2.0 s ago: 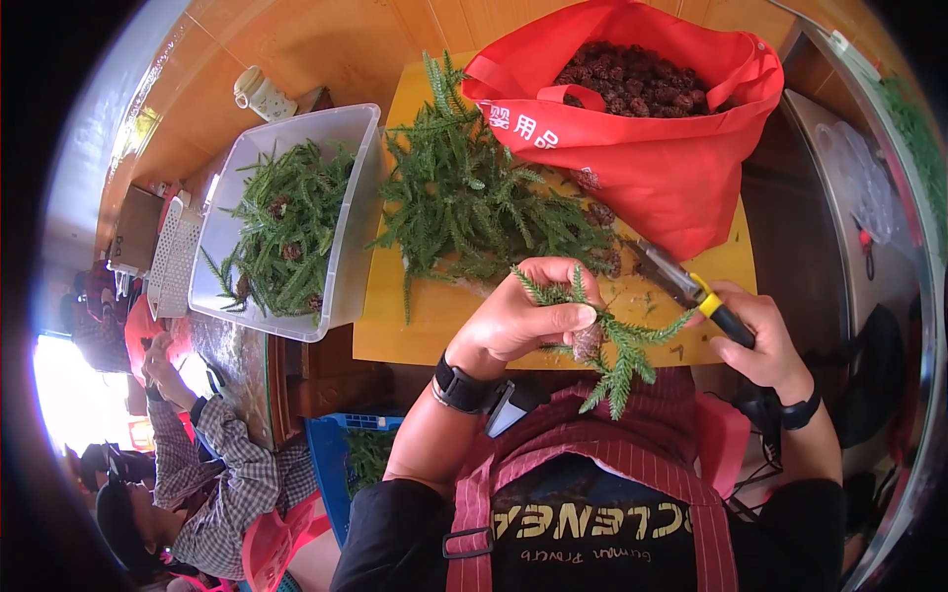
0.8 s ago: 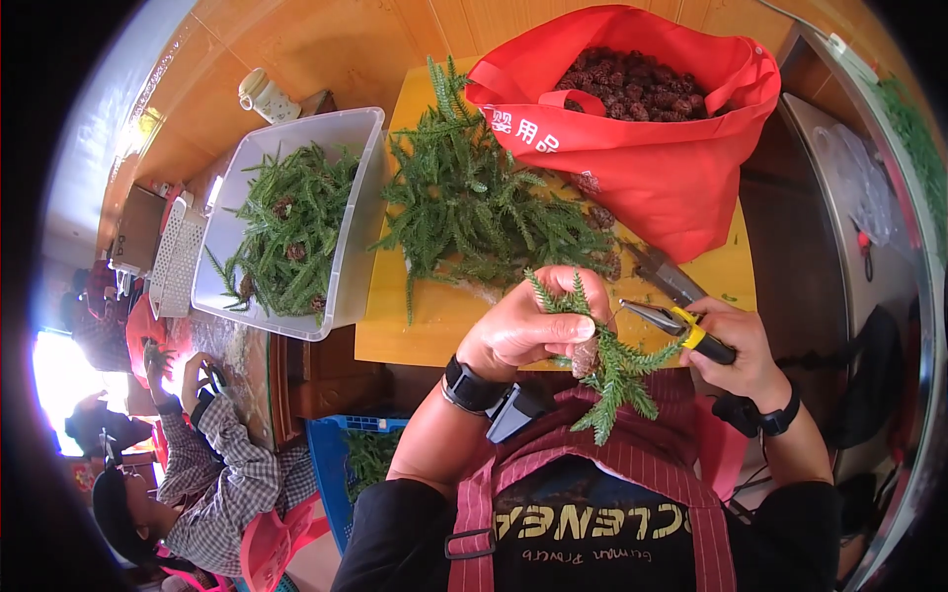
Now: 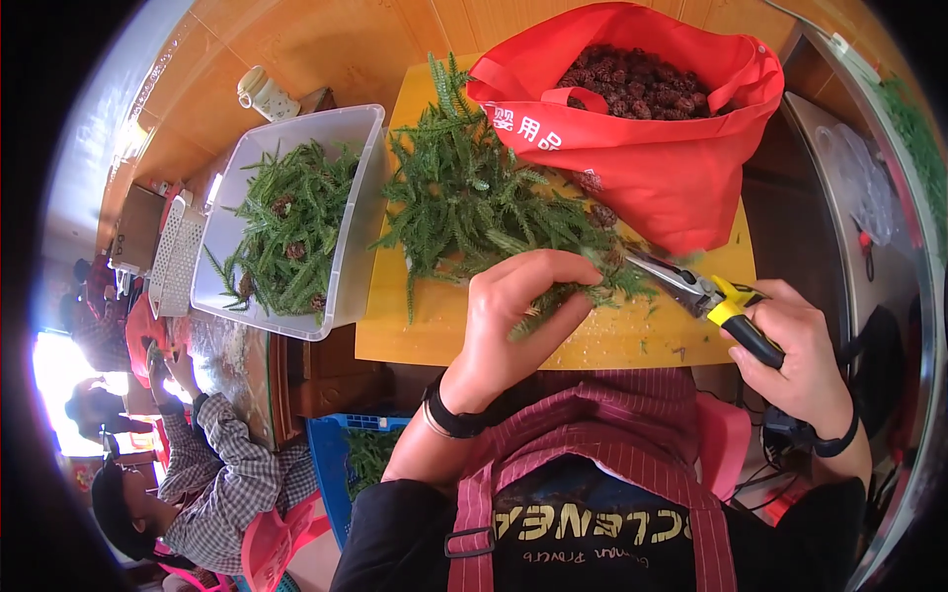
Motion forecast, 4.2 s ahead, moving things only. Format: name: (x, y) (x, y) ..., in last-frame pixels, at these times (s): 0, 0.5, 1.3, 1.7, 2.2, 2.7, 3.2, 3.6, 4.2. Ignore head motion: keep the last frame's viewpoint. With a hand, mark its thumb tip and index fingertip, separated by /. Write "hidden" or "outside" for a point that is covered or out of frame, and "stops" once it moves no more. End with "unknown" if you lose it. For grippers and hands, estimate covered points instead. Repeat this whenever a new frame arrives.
yellow and black needle-nose pliers: (715, 305) (711, 308) (723, 337) (731, 356) (731, 390) (715, 300) (701, 308) (703, 311) (712, 314)
green fir sprig with pine cone attached: (595, 286) (598, 297) (599, 304) (607, 319) (606, 327) (599, 314) (598, 311) (603, 310) (610, 307)
left hand: (582, 297)/(584, 280) (593, 308)/(587, 290) (596, 317)/(589, 303) (597, 339)/(605, 320) (600, 342)/(603, 325) (595, 320)/(598, 301) (595, 319)/(599, 300) (600, 312)/(606, 302) (609, 310)/(612, 298)
right hand: (743, 343)/(760, 341) (742, 345)/(750, 342) (766, 366)/(764, 368) (772, 360)/(772, 379) (791, 399)/(795, 444) (732, 373)/(764, 337) (725, 376)/(745, 335) (725, 382)/(744, 338) (730, 375)/(752, 351)

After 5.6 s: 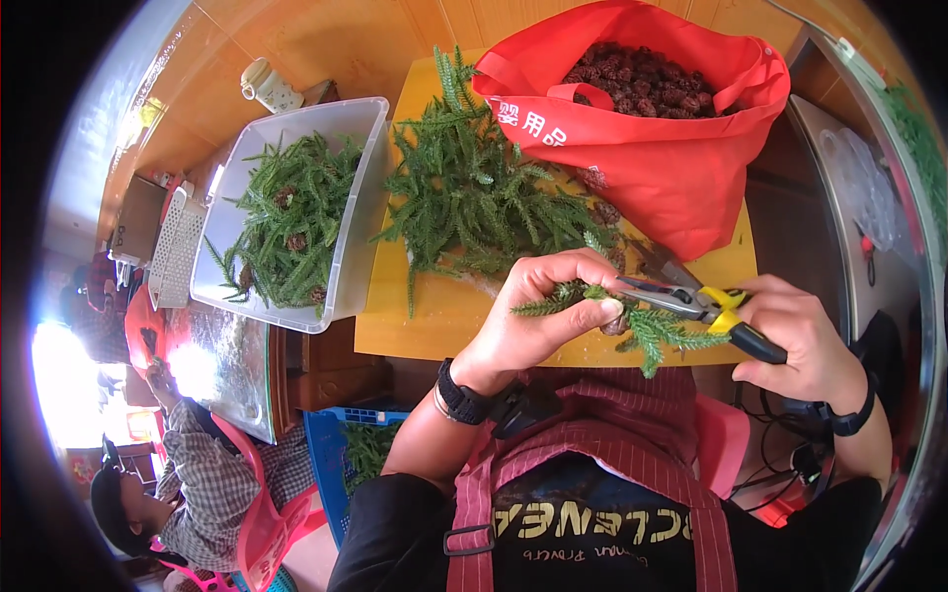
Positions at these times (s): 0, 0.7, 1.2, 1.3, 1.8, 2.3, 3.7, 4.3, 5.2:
yellow and black needle-nose pliers: (715, 309) (720, 309) (729, 315) (726, 313) (728, 304) (729, 312) (749, 276) (720, 309) (722, 312)
green fir sprig with pine cone attached: (613, 309) (617, 330) (620, 312) (619, 310) (614, 295) (612, 294) (615, 298) (616, 332) (624, 328)
left hand: (614, 312)/(616, 298) (622, 339)/(613, 321) (631, 325)/(615, 306) (626, 319)/(614, 300) (617, 302)/(619, 281) (618, 303)/(613, 288) (618, 308)/(603, 283) (610, 348)/(608, 318) (623, 338)/(616, 313)
right hand: (731, 380)/(759, 345) (743, 341)/(767, 317) (758, 361)/(778, 331) (750, 368)/(771, 332) (746, 381)/(761, 326) (744, 375)/(768, 346) (765, 360)/(784, 310) (748, 348)/(776, 313) (741, 391)/(755, 334)

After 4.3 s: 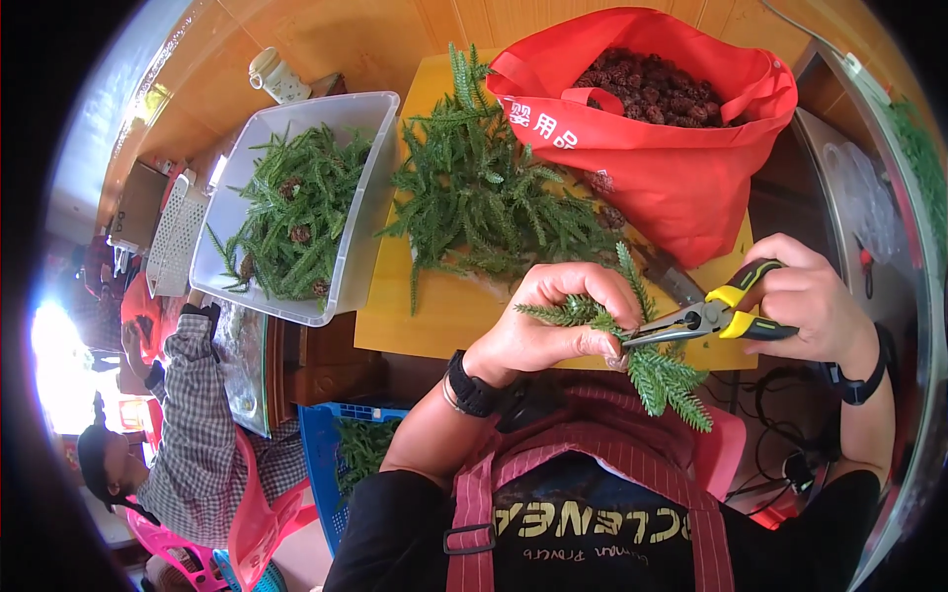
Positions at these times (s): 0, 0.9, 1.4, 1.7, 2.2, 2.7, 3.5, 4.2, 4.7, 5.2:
yellow and black needle-nose pliers: (721, 315) (723, 318) (725, 318) (717, 301) (722, 288) (704, 287) (681, 290) (670, 317) (672, 321) (679, 325)
green fir sprig with pine cone attached: (622, 334) (629, 331) (635, 323) (623, 301) (613, 268) (607, 266) (590, 307) (603, 252) (603, 250) (609, 246)
left hand: (617, 350)/(614, 321) (628, 341)/(621, 316) (630, 348)/(626, 305) (622, 324)/(614, 287) (607, 286)/(584, 258) (620, 292)/(577, 262) (579, 263)/(580, 258) (573, 270)/(575, 239) (580, 265)/(578, 241) (588, 263)/(586, 245)
right hand: (747, 354)/(776, 320) (740, 396)/(755, 341) (741, 391)/(755, 349) (736, 365)/(757, 332) (741, 346)/(776, 327) (740, 328)/(766, 315) (684, 336)/(702, 303) (678, 375)/(687, 361) (676, 376)/(683, 351) (674, 382)/(685, 354)

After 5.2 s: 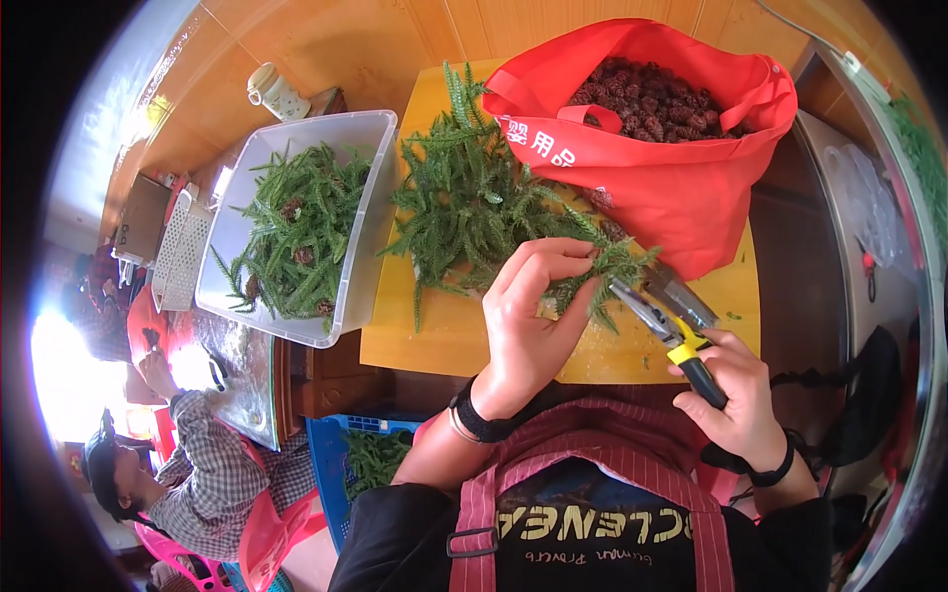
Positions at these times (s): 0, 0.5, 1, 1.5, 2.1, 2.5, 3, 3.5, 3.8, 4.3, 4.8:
yellow and black needle-nose pliers: (677, 342) (666, 342) (674, 332) (671, 322) (663, 324) (644, 307) (638, 323) (630, 323) (630, 322) (614, 313) (607, 315)
green fir sprig with pine cone attached: (606, 266) (602, 263) (606, 256) (604, 261) (593, 269) (582, 282) (578, 299) (571, 304) (571, 306) (567, 316) (565, 318)
left hand: (585, 283)/(583, 267) (582, 276)/(576, 263) (593, 282)/(595, 275) (593, 285)/(594, 273) (589, 289)/(589, 272) (592, 302)/(588, 281) (580, 316)/(579, 298) (582, 312)/(579, 291) (577, 318)/(568, 296) (578, 307)/(578, 296) (568, 310)/(569, 299)
right hand: (672, 399)/(684, 370) (666, 408)/(674, 379) (676, 392)/(677, 371) (664, 395)/(678, 360) (664, 407)/(681, 375) (640, 396)/(664, 352) (654, 401)/(655, 368) (651, 398)/(657, 361) (659, 384)/(666, 364) (659, 371)/(656, 359) (652, 368)/(641, 352)

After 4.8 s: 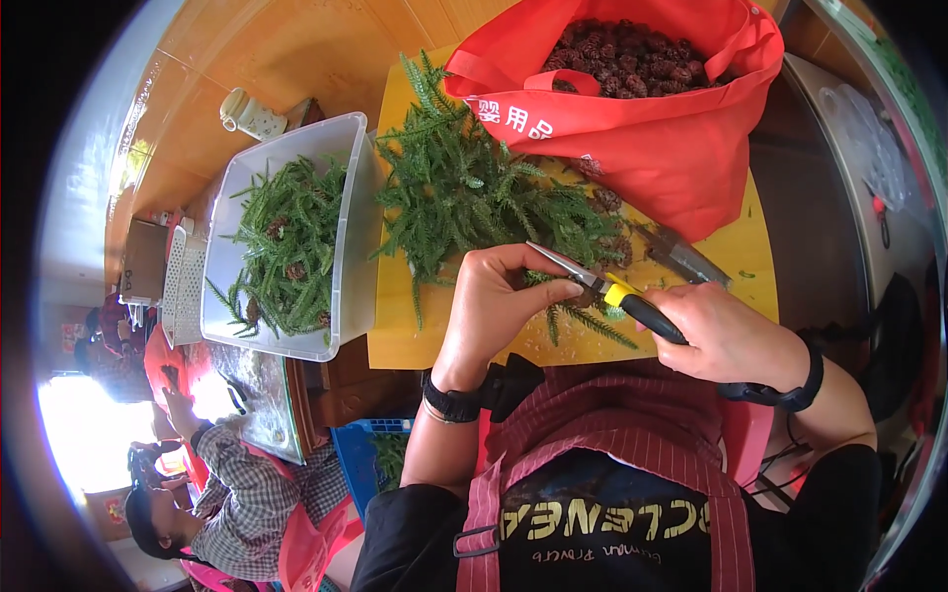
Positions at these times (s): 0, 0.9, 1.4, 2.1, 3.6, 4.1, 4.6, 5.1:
yellow and black needle-nose pliers: (610, 290) (626, 268) (678, 252) (754, 282) (729, 273) stops
green fir sprig with pine cone attached: (573, 295) (575, 294) (504, 257) (288, 194) stops
small brown pine cone: hidden hidden (606, 260) (606, 260) hidden (624, 280) (571, 289) (569, 287)
left hand: (569, 289)/(568, 277) (561, 310)/(550, 286) (440, 294)/(425, 277) (190, 233)/(204, 225) (634, 278)/(625, 257) (626, 291)/(624, 261) (577, 303)/(579, 269) (560, 286)/(567, 264)
right hand: (664, 342)/(652, 325) (665, 332)/(667, 331) (721, 300)/(701, 297) (780, 312)/(775, 302) (654, 222)/(657, 219) (641, 217)/(645, 211) stops

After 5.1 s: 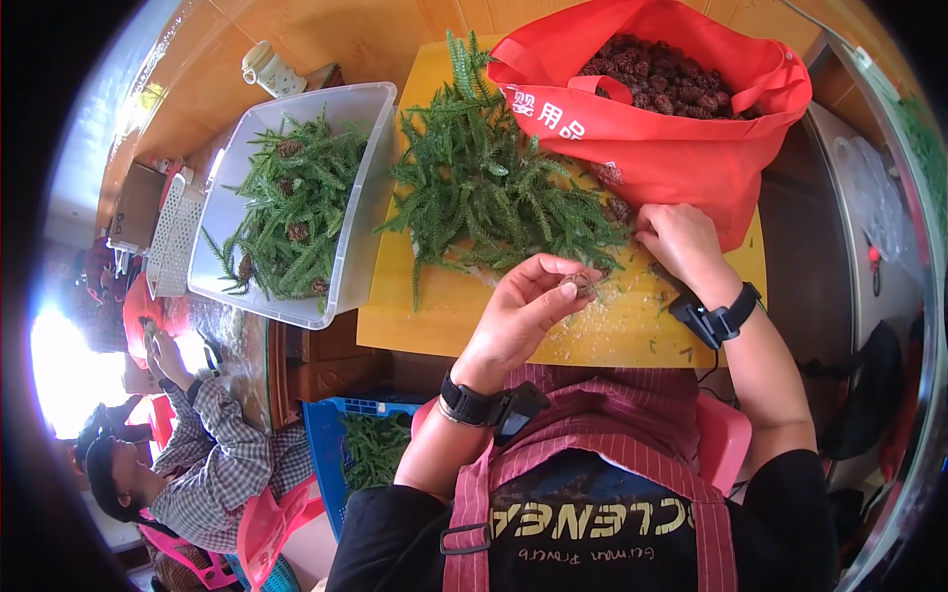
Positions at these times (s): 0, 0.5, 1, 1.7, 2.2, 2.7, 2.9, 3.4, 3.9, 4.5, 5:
small brown pine cone: (578, 287) (581, 287) (582, 284) (590, 288) (596, 296) (598, 292) (599, 297) (595, 302) (594, 301) (604, 304) (607, 305)
thin brown wire: hidden hidden (631, 225) (639, 288) (614, 300) (591, 283) (614, 299) (612, 305) (580, 280) (621, 312) (591, 290)
left hand: (569, 285)/(578, 265) (570, 287)/(574, 267) (568, 286)/(574, 264) (589, 305)/(581, 261) (609, 322)/(584, 276) (606, 313)/(586, 264) (587, 312)/(589, 276) (577, 295)/(585, 279) (553, 278)/(586, 274) (593, 318)/(600, 263) (612, 333)/(604, 285)
right hand: (647, 232)/(649, 229) (641, 224)/(643, 222) (645, 221)/(644, 213) (662, 291)/(671, 277) (639, 301)/(634, 293) (637, 305)/(639, 294) (639, 308)/(639, 300) (636, 317)/(625, 302) (646, 306)/(626, 294) (644, 317)/(630, 307) (651, 310)/(640, 299)

